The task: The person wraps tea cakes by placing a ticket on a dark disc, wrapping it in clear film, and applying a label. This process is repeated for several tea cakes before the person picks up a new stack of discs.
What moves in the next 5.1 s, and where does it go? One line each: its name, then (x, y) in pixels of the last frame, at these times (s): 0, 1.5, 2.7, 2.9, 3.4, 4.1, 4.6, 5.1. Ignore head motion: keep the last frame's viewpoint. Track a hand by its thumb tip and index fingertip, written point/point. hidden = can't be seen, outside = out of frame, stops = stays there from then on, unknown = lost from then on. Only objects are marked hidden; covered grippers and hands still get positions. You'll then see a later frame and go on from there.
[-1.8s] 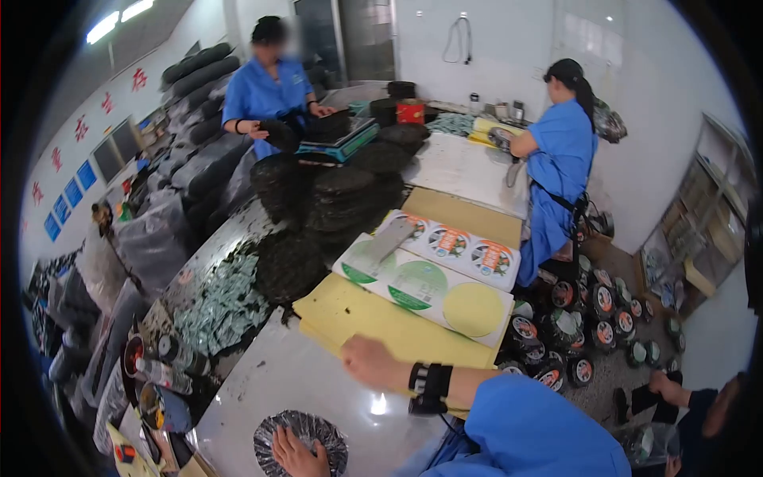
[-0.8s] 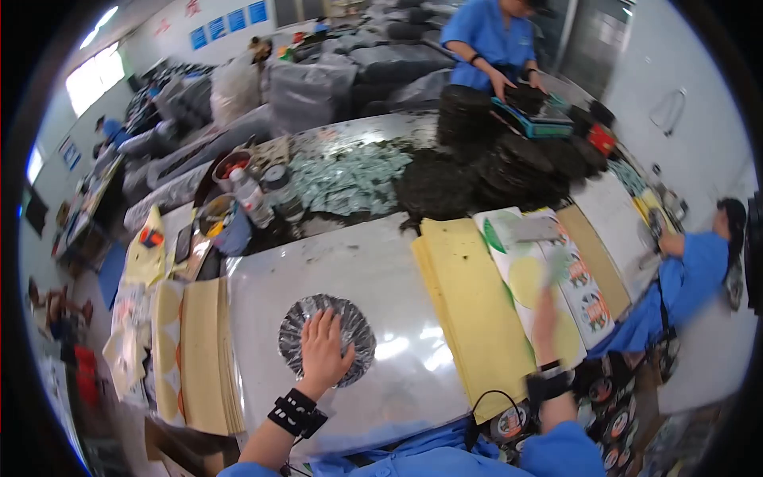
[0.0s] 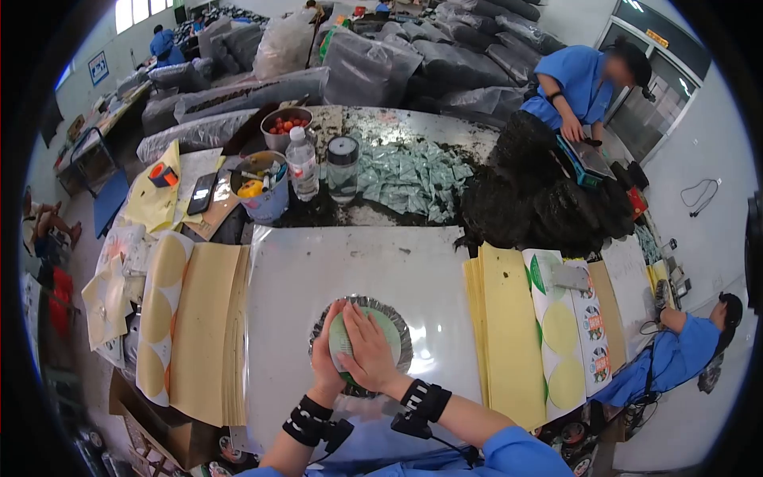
dark round cake: (361, 346) (329, 374) (337, 370) (338, 368) (337, 372) hidden hidden hidden
round orange and white label: hidden (145, 377) (123, 419) (322, 383) (338, 380) hidden hidden hidden
left hand: (328, 331)/(340, 303) (197, 391)/(207, 387) (137, 414)/(131, 403) (299, 411)/(306, 399) (368, 447)/(365, 434) (391, 307)/(391, 301) (372, 228)/(373, 218) (248, 353)/(249, 336)
right hand: (339, 353)/(349, 309) (351, 416)/(345, 411) (356, 422)/(347, 412) (356, 424)/(347, 414) (350, 359)/(349, 332) (500, 325)/(501, 317) (517, 234)/(519, 240) (517, 225)/(514, 224)

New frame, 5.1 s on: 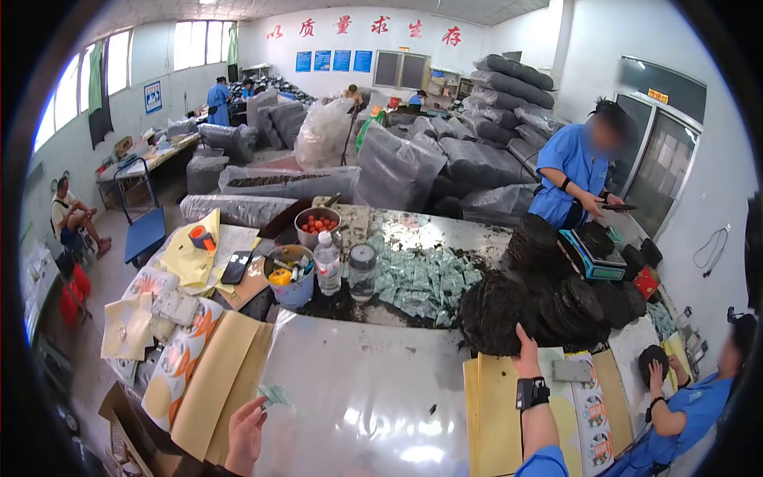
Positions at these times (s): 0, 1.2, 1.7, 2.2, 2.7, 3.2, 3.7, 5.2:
dark round cake: (495, 314) (356, 432) (363, 426) (361, 426) (358, 430) (358, 428) (363, 424) (367, 427)
small pale green packet: (274, 395) (315, 420) hidden hidden hidden hidden hidden hidden
clear wrapping film: (364, 399) (364, 399) (364, 399) (364, 399) (363, 419) (362, 414) (365, 415) (373, 395)
left hand: (259, 410)/(262, 398) (322, 418)/(322, 410) (341, 425)/(332, 404) (325, 430)/(314, 411) outside outside (369, 447)/(359, 421) (373, 441)/(354, 403)
right hand: (516, 327)/(515, 326) (370, 461)/(376, 435) (403, 421)/(409, 408) (344, 449)/(347, 413) (343, 450)/(345, 414) (341, 446)/(345, 410) (389, 461)/(403, 417) (366, 427)/(385, 423)

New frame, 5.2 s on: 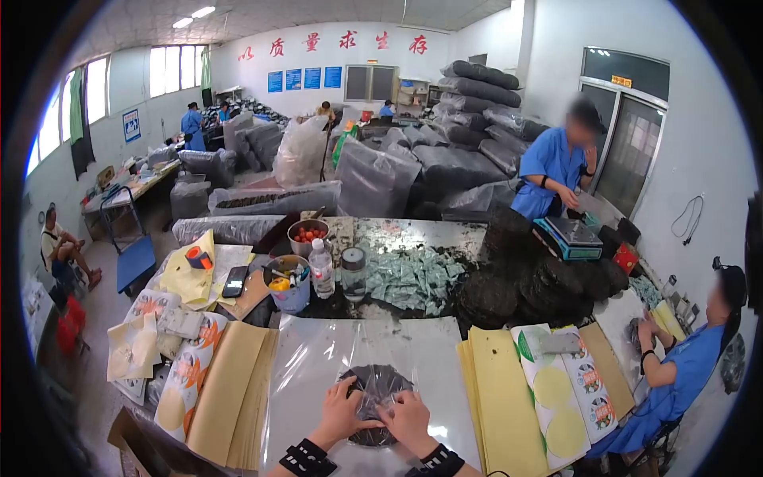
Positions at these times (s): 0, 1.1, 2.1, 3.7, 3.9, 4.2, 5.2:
round green label: (534, 345) (534, 345) (534, 345) hidden (556, 324) (545, 299) (365, 392)
clear wrapping film: (376, 391) (372, 397) (371, 408) hidden (363, 405) (365, 406) (378, 408)
left hand: (382, 421)/(361, 387) (371, 392)/(359, 374) (397, 413)/(384, 382) unknown
right hand: (374, 407)/(391, 402) (364, 406)/(378, 387) (386, 404)/(387, 400) unknown

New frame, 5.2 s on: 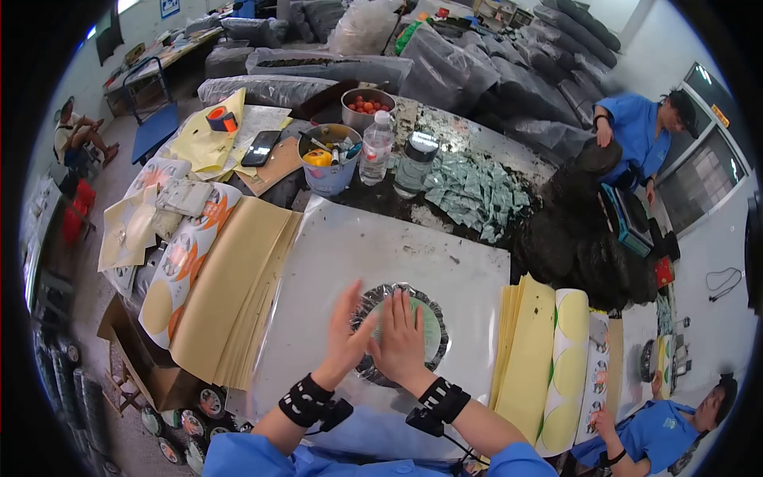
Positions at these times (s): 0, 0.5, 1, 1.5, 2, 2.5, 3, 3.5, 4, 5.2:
dark round cake: (398, 334) (394, 336) (355, 339) (355, 336) (355, 338) (361, 335) (360, 337) hidden hidden hidden
dark round cake: (548, 244) (548, 244) (548, 244) (548, 244) (548, 244) (548, 244) (548, 244) (548, 244) (548, 244) (416, 342)
round orange and white label: (179, 256) (179, 256) (179, 256) (180, 257) (174, 253) (362, 343) (363, 339) hidden hidden hidden
small pale green packet: hidden hidden hidden hidden hidden hidden hidden hidden (485, 232) (316, 373)
clear wrapping film: (398, 334) (394, 336) (355, 339) (355, 336) (355, 338) (361, 335) (360, 337) hidden hidden hidden
left hand: (366, 306)/(363, 284) (355, 323)/(347, 308) (201, 323)/(195, 311) (185, 264)/(182, 265) (165, 260)/(167, 262) (342, 372)/(358, 359) (368, 422)/(365, 408) (390, 382)/(387, 373) (487, 240)/(478, 241) (315, 366)/(314, 357)
right hand: (365, 335)/(389, 296) (426, 327)/(447, 314) (369, 396)/(362, 385) (364, 396)/(359, 382) (362, 403)/(358, 384) (362, 405)/(355, 391) (384, 319)/(406, 289) (476, 346)/(477, 335) (544, 326)/(549, 319) (436, 352)/(457, 334)

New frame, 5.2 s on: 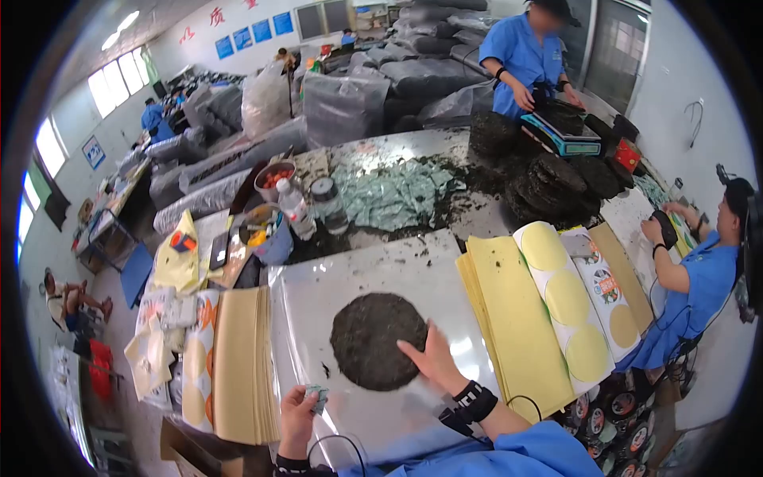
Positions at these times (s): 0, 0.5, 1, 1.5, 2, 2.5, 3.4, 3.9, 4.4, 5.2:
dark round cake: (379, 341) (375, 343) (371, 338) (360, 348) (367, 348) (362, 347) (360, 349) (365, 345) (369, 342) (377, 344)
small pale green packet: (316, 398) (321, 377) (353, 354) hidden hidden hidden hidden hidden hidden hidden
clear wrapping film: (376, 346) (376, 346) (376, 346) (376, 346) (376, 346) (382, 349) (378, 347) (378, 349) (381, 351) (364, 316)
left hand: (312, 393)/(309, 387) (316, 383)/(317, 372) (348, 358)/(345, 351) (323, 365)/(320, 355) (348, 351)/(332, 336) (314, 439)/(309, 434) (316, 449)/(311, 440) (372, 371)/(363, 350) (360, 366)/(363, 353) (378, 368)/(360, 322)
right hand: (401, 342)/(420, 320) (387, 380)/(384, 351) (408, 366)/(410, 338) (380, 390)/(373, 362) (398, 336)/(405, 318) (354, 377)/(346, 335) (354, 377)/(346, 336) (409, 378)/(410, 335) (411, 385)/(422, 352) (373, 340)/(379, 310)

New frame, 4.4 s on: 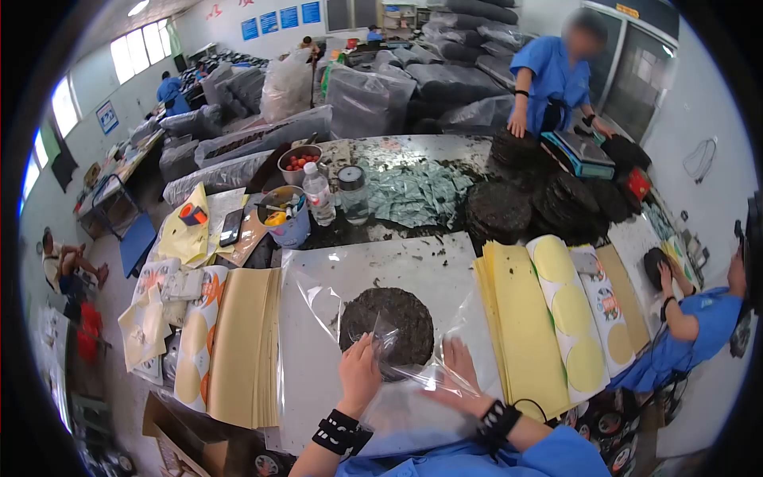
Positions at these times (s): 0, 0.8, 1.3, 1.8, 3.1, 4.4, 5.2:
round green label: hidden hidden hidden hidden (592, 361) (654, 255) (397, 321)
clear wrapping film: (384, 346) (383, 307) (394, 326) (389, 331) stops
left hand: (372, 357)/(377, 344) (389, 360)/(377, 313) (381, 334)/(378, 311) (383, 329)/(381, 303) (408, 337)/(404, 308) (409, 335)/(405, 306) (375, 321)/(371, 293)
right hand: (421, 380)/(435, 348) (389, 331)/(399, 302) (384, 336)/(385, 313) (383, 319)/(390, 305) (487, 345)/(500, 345) (639, 295)/(630, 290) (383, 322)/(386, 296)

